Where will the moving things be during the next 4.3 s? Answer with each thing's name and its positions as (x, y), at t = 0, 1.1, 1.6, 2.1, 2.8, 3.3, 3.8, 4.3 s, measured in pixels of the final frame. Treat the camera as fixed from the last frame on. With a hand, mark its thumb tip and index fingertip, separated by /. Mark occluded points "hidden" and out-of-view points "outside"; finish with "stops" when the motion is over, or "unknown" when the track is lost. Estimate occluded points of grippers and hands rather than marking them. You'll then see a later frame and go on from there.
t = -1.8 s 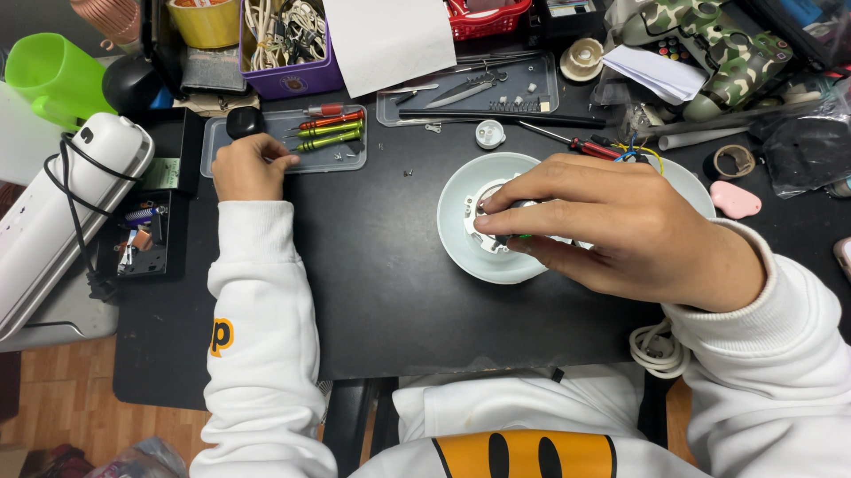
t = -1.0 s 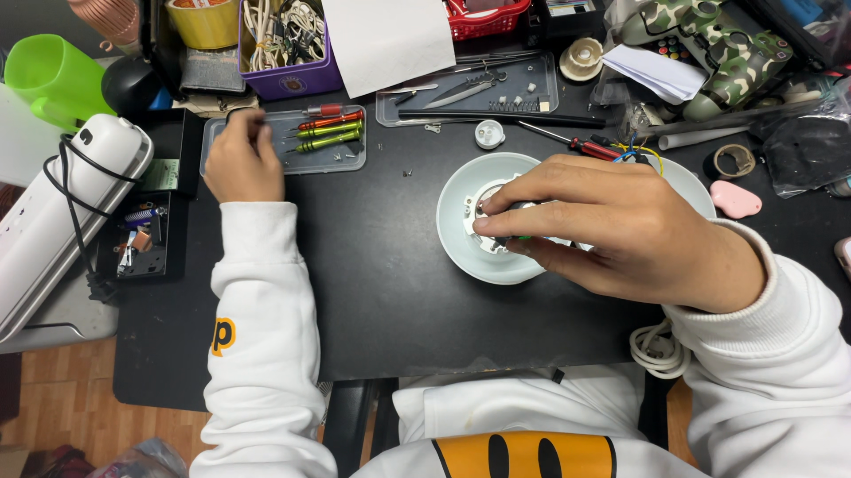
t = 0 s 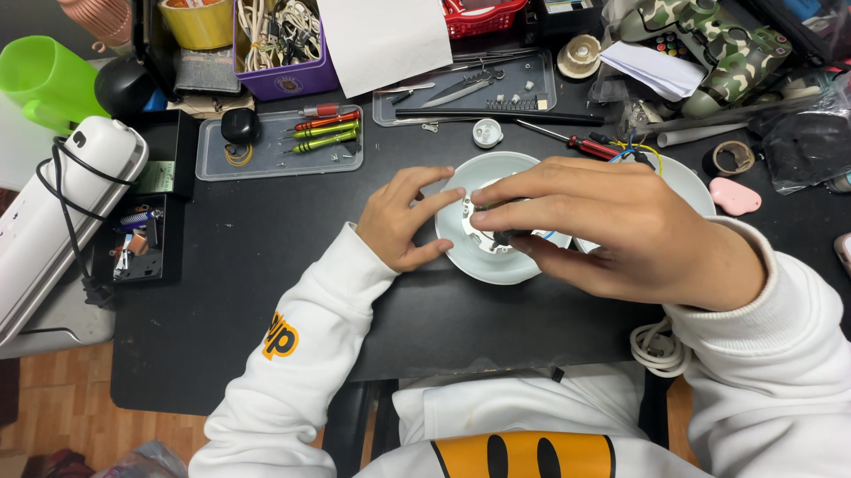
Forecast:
black and green screwdriver: (509, 235) (512, 226) (514, 213) (505, 234) (505, 224) (505, 235) (508, 216) (502, 239)
left hand: (452, 242)/(461, 192) (459, 274)/(481, 231) (459, 273)/(476, 230) (460, 268)/(480, 230) (461, 266)/(479, 230) (458, 267)/(480, 231) (461, 268)/(473, 231) (459, 268)/(471, 231)
right hand: (518, 239)/(484, 223) (518, 240)/(481, 212) (515, 233)/(477, 228) (526, 232)/(472, 216) (513, 232)/(478, 195) (503, 241)/(475, 213) (504, 236)/(471, 229) (493, 250)/(464, 227)

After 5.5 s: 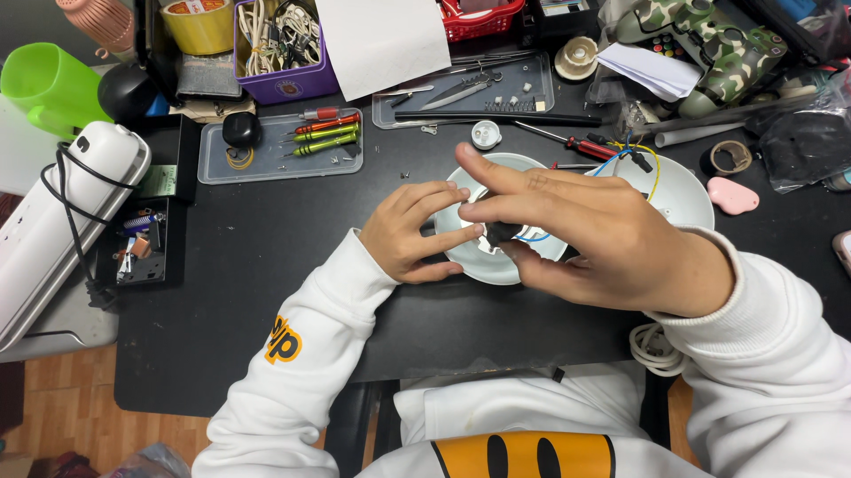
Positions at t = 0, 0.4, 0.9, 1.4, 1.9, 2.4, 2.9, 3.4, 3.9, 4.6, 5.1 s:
black and green screwdriver: (503, 230) (507, 223) (504, 237) (496, 234) (514, 232) (515, 221) (515, 214) (512, 220) (503, 206) (503, 228) (508, 237)
right hand: (500, 244)/(474, 212) (489, 257)/(471, 244) (507, 241)/(473, 229) (489, 242)/(463, 209) (495, 264)/(481, 220) (511, 226)/(491, 203) (498, 246)/(477, 233) (522, 221)/(482, 209) (506, 228)/(472, 224) (485, 261)/(468, 247) (499, 242)/(489, 229)

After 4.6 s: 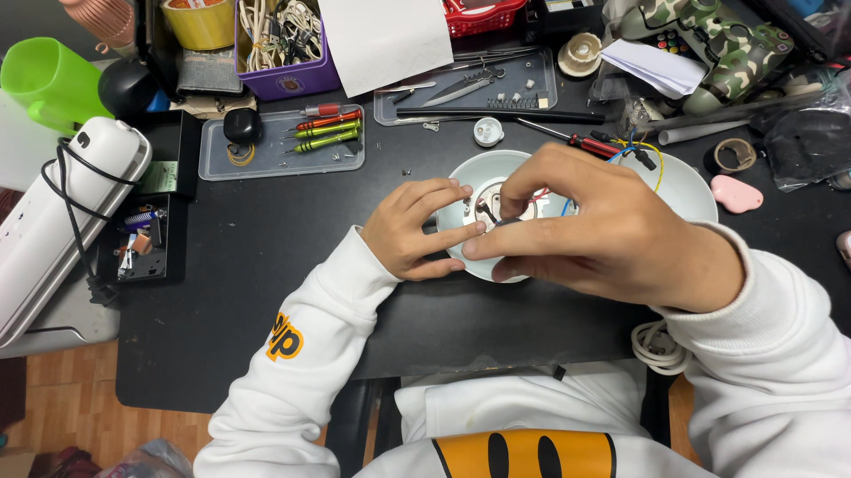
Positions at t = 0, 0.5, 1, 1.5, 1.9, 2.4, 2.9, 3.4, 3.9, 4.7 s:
black and green screwdriver: (507, 226) (511, 235) (520, 234) (519, 209) (517, 215) (523, 199) (515, 214) (508, 212) (508, 221) (501, 230)
left hand: (461, 263)/(483, 228) (462, 261)/(482, 229) (465, 258)/(483, 226) (468, 258)/(481, 230) (479, 268)/(482, 253) (478, 253)/(476, 244) (489, 250)/(490, 240) (489, 245)/(496, 241) (491, 245)/(489, 243) (495, 247)/(484, 247)
right hand: (488, 259)/(471, 245) (502, 240)/(493, 227) (495, 254)/(497, 231) (523, 223)/(502, 232) (512, 238)/(515, 238) (523, 220)/(501, 231) (497, 248)/(494, 234) (507, 247)/(495, 240) (513, 244)/(520, 253) (512, 253)/(506, 253)

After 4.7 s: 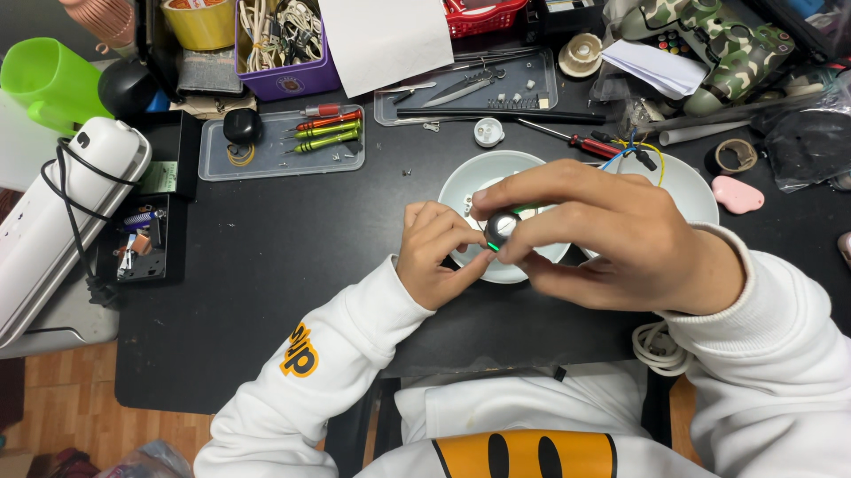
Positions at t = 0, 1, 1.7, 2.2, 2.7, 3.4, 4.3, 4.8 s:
black and green screwdriver: (503, 230) (492, 232) (495, 232) (524, 210) (529, 204) (520, 206) stops
left hand: (496, 247)/(485, 247) (484, 243)/(479, 250) (487, 245)/(478, 247) (435, 206)/(432, 211) (262, 135)/(267, 125) (265, 165)/(269, 163) (254, 166)/(286, 163) (251, 179)/(283, 166)
right hand: (513, 253)/(507, 253) (518, 245)/(484, 250) (512, 249)/(494, 253) (541, 225)/(543, 224) (545, 218)/(552, 211) (537, 222)/(534, 214) (530, 221)/(530, 216) (530, 219)/(530, 214)

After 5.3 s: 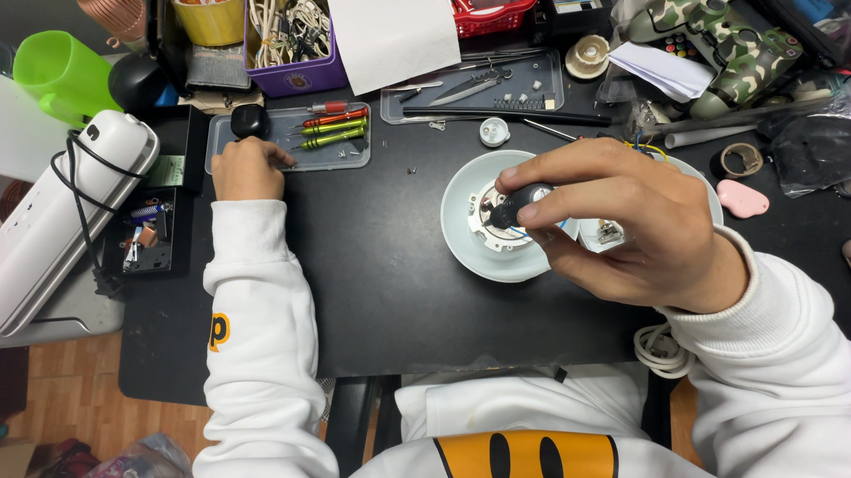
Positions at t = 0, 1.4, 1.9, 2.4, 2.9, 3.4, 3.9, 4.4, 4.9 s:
black and green screwdriver: (523, 207) (519, 164) (516, 166) (513, 176) (506, 167) (503, 181) (493, 176) (483, 179) (492, 147)
left hand: (259, 174)/(292, 164) (460, 225)/(465, 177) (464, 231)/(477, 189) stops
right hand: (535, 222)/(535, 214) (498, 186)/(521, 139) (494, 185)/(516, 146) (494, 191)/(508, 158) (514, 174)/(485, 136) (496, 191)/(488, 146) (500, 181)/(482, 148) (470, 188)/(462, 155) (505, 145)/(471, 106)

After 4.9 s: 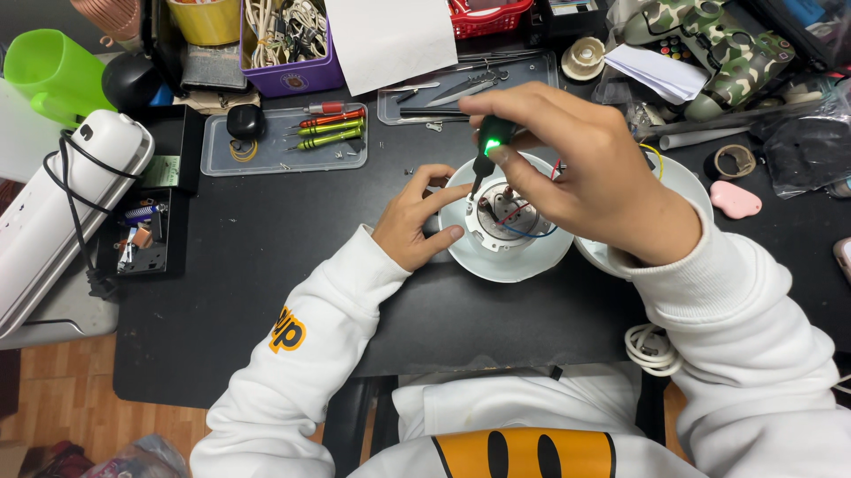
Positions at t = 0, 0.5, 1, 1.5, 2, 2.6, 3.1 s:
right hand: (502, 144)/(468, 105) (466, 148)/(463, 115) (481, 159)/(464, 132) (499, 150)/(457, 121) (458, 175)/(451, 137) (486, 145)/(462, 106) (455, 171)/(448, 133)

